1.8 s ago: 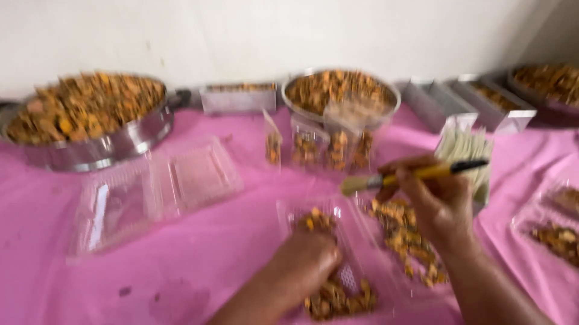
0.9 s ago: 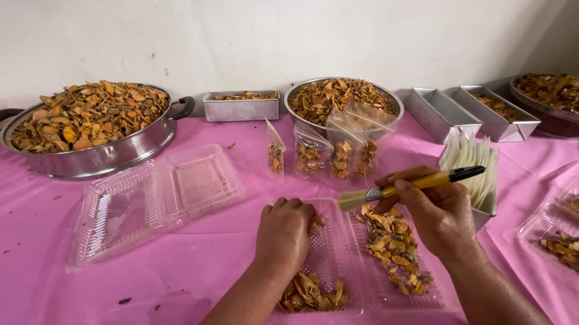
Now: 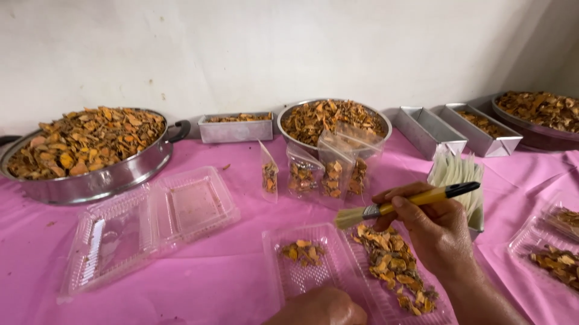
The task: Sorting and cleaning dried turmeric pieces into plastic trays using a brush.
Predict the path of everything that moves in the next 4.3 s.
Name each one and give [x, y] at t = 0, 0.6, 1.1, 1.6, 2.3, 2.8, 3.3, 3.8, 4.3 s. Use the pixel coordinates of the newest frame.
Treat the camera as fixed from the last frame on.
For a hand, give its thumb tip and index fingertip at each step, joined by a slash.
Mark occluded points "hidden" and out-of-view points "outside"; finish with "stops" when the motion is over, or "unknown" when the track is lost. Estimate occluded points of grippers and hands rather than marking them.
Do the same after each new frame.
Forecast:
yellow-handled paintbrush: [407, 204] [395, 215] [409, 194] [391, 204] [402, 197] [399, 199] [400, 197] [399, 197] [408, 198]
small brown turmeric slice: hidden hidden [321, 230] [306, 241] hidden hidden hidden hidden hidden
broad tan turmeric slice: hidden hidden hidden hidden hidden outside outside outside [327, 256]
right hand: [395, 203]/[385, 200] [396, 212]/[381, 212] [396, 197]/[385, 200] [382, 199]/[370, 206] [394, 195]/[381, 200] [390, 195]/[376, 201] [389, 194]/[375, 200] [389, 194]/[375, 200] [404, 195]/[398, 199]

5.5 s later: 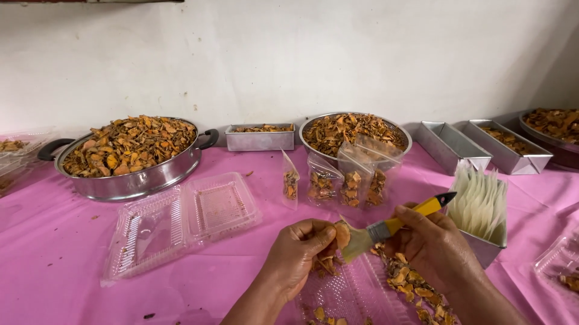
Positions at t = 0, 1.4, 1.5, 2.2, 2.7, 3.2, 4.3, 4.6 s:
yellow-handled paintbrush: [400, 223] [415, 214] [416, 211] [395, 225] [409, 213] [415, 210] [408, 213] [410, 211]
broad tan turmeric slice: [341, 235] [327, 257] [327, 257] hidden hidden hidden hidden hidden
small orange turmeric piece: hidden hidden [348, 305] [324, 240] [321, 248] hidden hidden hidden
left hand: [336, 232]/[339, 230] [337, 323]/outside [343, 303]/[351, 311] [328, 238]/[332, 235] [326, 244]/[322, 245] outside outside [340, 323]/[364, 322]
right hand: [403, 211]/[397, 218] [410, 203]/[407, 211] [412, 202]/[408, 211] [391, 228]/[382, 226] [400, 210]/[391, 216] [406, 208]/[397, 213] [399, 208]/[391, 215] [401, 208]/[394, 215]

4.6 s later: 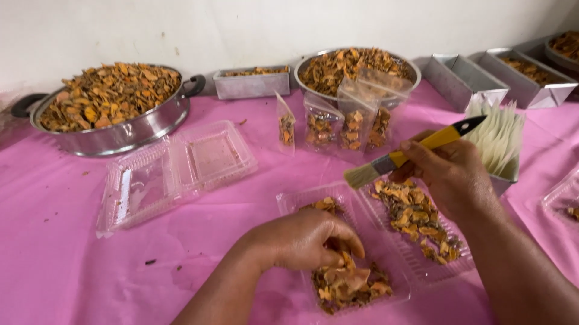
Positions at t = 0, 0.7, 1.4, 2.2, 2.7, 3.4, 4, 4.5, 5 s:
yellow-handled paintbrush: [415, 150] [416, 150] [403, 157] [404, 177] [372, 200] [426, 157] [430, 157] [437, 152] [432, 154]
forked orange turmeric slice: [347, 262] hidden hidden [329, 194] [331, 180] [352, 186] hidden hidden hidden
left hand: [338, 263]/[362, 262] [366, 291]/[375, 275] [365, 246]/[370, 243] [326, 179]/[332, 179] [322, 174]/[327, 174] [340, 183]/[343, 175] [334, 204]/[340, 198] [350, 243]/[363, 243] [341, 301]/[355, 302]
right hand: [405, 147]/[397, 155] [411, 150]/[403, 154] [402, 152]/[392, 160] [388, 178]/[376, 169] [361, 200]/[354, 199] [421, 148]/[417, 153] [418, 143]/[407, 156] [425, 141]/[418, 149] [420, 142]/[413, 151]

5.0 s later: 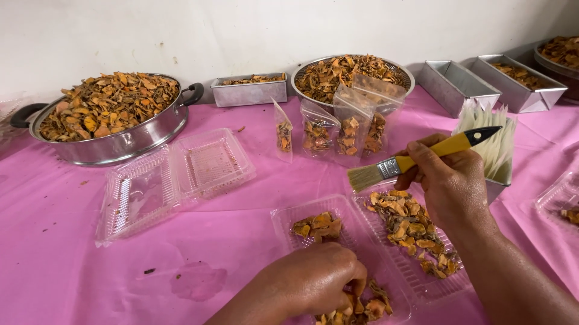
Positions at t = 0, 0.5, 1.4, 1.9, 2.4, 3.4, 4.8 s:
yellow-handled paintbrush: [423, 156] [431, 153] [396, 164] [419, 153] [427, 150] [429, 150] [418, 159]
bright orange turmeric slice: hidden [352, 237] [326, 180] [333, 209] [328, 219] [328, 219] hidden
brownish turmeric piece: hidden hidden hidden hidden hidden [363, 287] [323, 194]
left hand: [339, 301]/[353, 302] [350, 234]/[356, 229] [319, 183]/[318, 168] [332, 208]/[334, 207] [368, 313]/[374, 308] [350, 288]/[357, 296] [325, 207]/[321, 217]
right hand: [412, 145]/[405, 153] [420, 144]/[414, 150] [400, 154]/[390, 160] [411, 145]/[406, 154] [418, 141]/[414, 150] [416, 139]/[416, 147] [400, 158]/[392, 165]

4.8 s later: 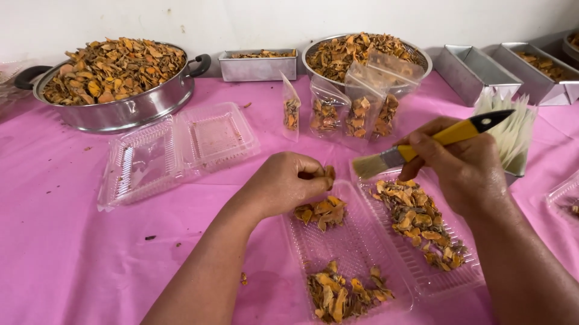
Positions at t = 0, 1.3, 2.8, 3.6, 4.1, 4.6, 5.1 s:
yellow-handled paintbrush: [432, 143] [437, 140] [428, 154] [440, 154] [420, 148] [437, 138] [449, 139]
oval yellow-orange turmeric slice: hidden [347, 265] [338, 180] [342, 184] [343, 180] [331, 177] [334, 206]
left hand: [330, 186]/[325, 197] [348, 255]/[366, 260] [332, 176]/[334, 158] [335, 175]/[322, 143] [338, 175]/[327, 137] [327, 171]/[329, 146] [317, 202]/[349, 190]
right hand: [413, 140]/[404, 147] [413, 136]/[410, 145] [404, 159]/[392, 163] [409, 155]/[405, 152] [415, 144]/[402, 149] [419, 135]/[410, 140] [428, 129]/[420, 137]

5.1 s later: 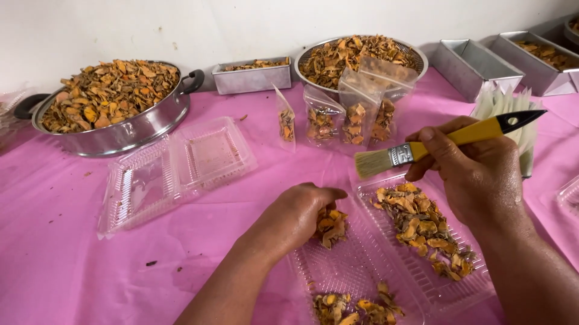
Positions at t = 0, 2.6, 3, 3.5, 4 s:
yellow-handled paintbrush: [447, 142] outside [467, 149] [403, 157] [440, 130]
small dark turmeric piece: hidden [353, 217] [333, 176] [321, 176] [337, 189]
left hand: [318, 212]/[349, 198] [351, 228]/[356, 225] [329, 182]/[338, 186] [320, 177]/[324, 173] [335, 198]/[330, 197]
right hand: [425, 133]/[418, 141] [358, 274]/[377, 309] [435, 151]/[423, 150] [383, 150]/[380, 157] [421, 125]/[421, 135]

